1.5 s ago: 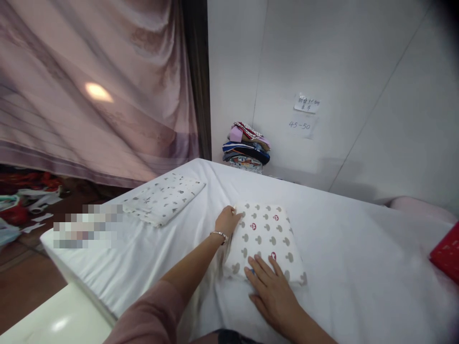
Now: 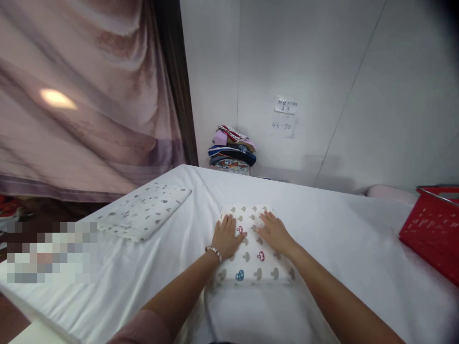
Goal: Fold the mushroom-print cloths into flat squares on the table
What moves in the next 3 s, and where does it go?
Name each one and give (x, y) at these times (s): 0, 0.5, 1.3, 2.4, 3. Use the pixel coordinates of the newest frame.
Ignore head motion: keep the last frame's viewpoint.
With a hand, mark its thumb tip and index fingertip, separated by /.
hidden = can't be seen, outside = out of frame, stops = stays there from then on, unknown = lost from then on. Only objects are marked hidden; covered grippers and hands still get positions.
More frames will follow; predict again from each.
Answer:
left hand: (244, 234)/(236, 220) (248, 226)/(238, 215) (242, 220)/(234, 210) (230, 230)/(228, 220) (220, 242)/(220, 236)
right hand: (257, 229)/(260, 215) (255, 220)/(261, 211) (249, 219)/(253, 209) (227, 296)/(227, 261) (235, 289)/(227, 262)

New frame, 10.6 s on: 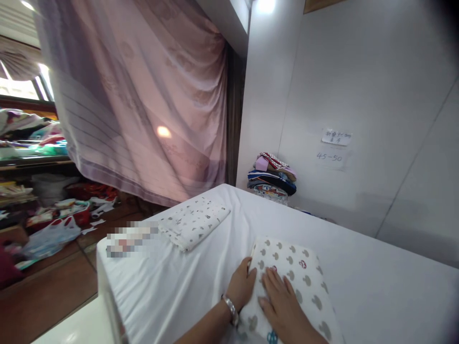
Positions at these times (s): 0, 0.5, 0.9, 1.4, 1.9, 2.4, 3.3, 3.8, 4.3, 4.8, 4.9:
left hand: (254, 269)/(253, 259) (256, 268)/(252, 259) (258, 261)/(256, 249) (260, 263)/(249, 252) (259, 270)/(253, 255) (246, 283)/(243, 275) (252, 278)/(245, 280) (253, 273)/(247, 277) (258, 264)/(251, 272) (261, 255)/(254, 260) (266, 253)/(257, 258)
right hand: (262, 300)/(260, 276) (304, 305)/(304, 278) (321, 294)/(329, 276) (326, 300)/(338, 286) (327, 281)/(340, 267) (329, 333)/(316, 315) outside/(289, 332) stops

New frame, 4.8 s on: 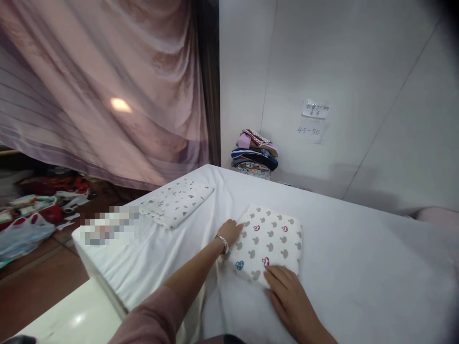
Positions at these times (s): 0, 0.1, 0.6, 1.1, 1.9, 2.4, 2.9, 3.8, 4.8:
folded white mushroom-print cloth: (268, 244) (268, 244) (268, 244) (268, 244) (268, 244) (265, 244) (276, 238) (278, 239) (273, 240)
left hand: (242, 224)/(237, 229) (246, 222)/(239, 227) (246, 221)/(244, 220) (258, 219)/(253, 210) unknown
right hand: (273, 291)/(262, 275) (271, 290)/(261, 276) (273, 291)/(261, 278) (272, 294)/(260, 277) (276, 222)/(284, 214) (294, 245)/(302, 233) (305, 240)/(313, 228) (250, 286)/(247, 258) (306, 251)/(310, 240)

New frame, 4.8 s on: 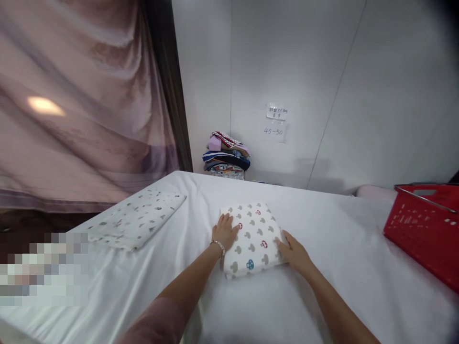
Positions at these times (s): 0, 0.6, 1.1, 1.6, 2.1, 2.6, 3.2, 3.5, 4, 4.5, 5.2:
folded white mushroom-print cloth: (250, 237) (255, 236) (256, 236) (256, 236) (258, 242) (257, 242) (258, 241) (259, 242) (258, 240) (259, 241) (261, 244)
left hand: (238, 225)/(233, 217) (243, 224)/(237, 217) (240, 217)/(233, 209) (227, 237)/(222, 234) (236, 262)/(229, 262) (233, 267)/(227, 276) (230, 261)/(226, 271) (246, 256)/(243, 239) (242, 258)/(239, 242) (243, 259)/(240, 243) (236, 236)/(225, 227)
right hand: (279, 240)/(282, 229) (285, 237)/(285, 226) (275, 245)/(274, 233) (289, 239)/(293, 231) (288, 249)/(288, 236) (285, 247)/(288, 236) (285, 247)/(287, 236) (285, 247)/(286, 235) (285, 237)/(289, 230) (277, 229)/(283, 217) (274, 221)/(285, 214)

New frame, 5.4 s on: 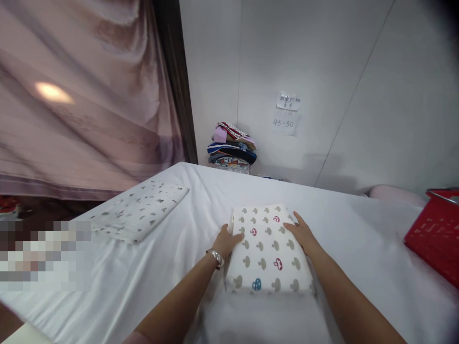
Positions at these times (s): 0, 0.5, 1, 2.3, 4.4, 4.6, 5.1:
folded white mushroom-print cloth: (266, 247) (267, 251) (251, 247) (265, 244) (267, 251) stops
left hand: (241, 235)/(226, 225) (242, 233)/(233, 226) (246, 208)/(247, 193) (238, 212)/(237, 203) (240, 243)/(235, 236) (241, 244)/(234, 236) (271, 269)/(267, 244)

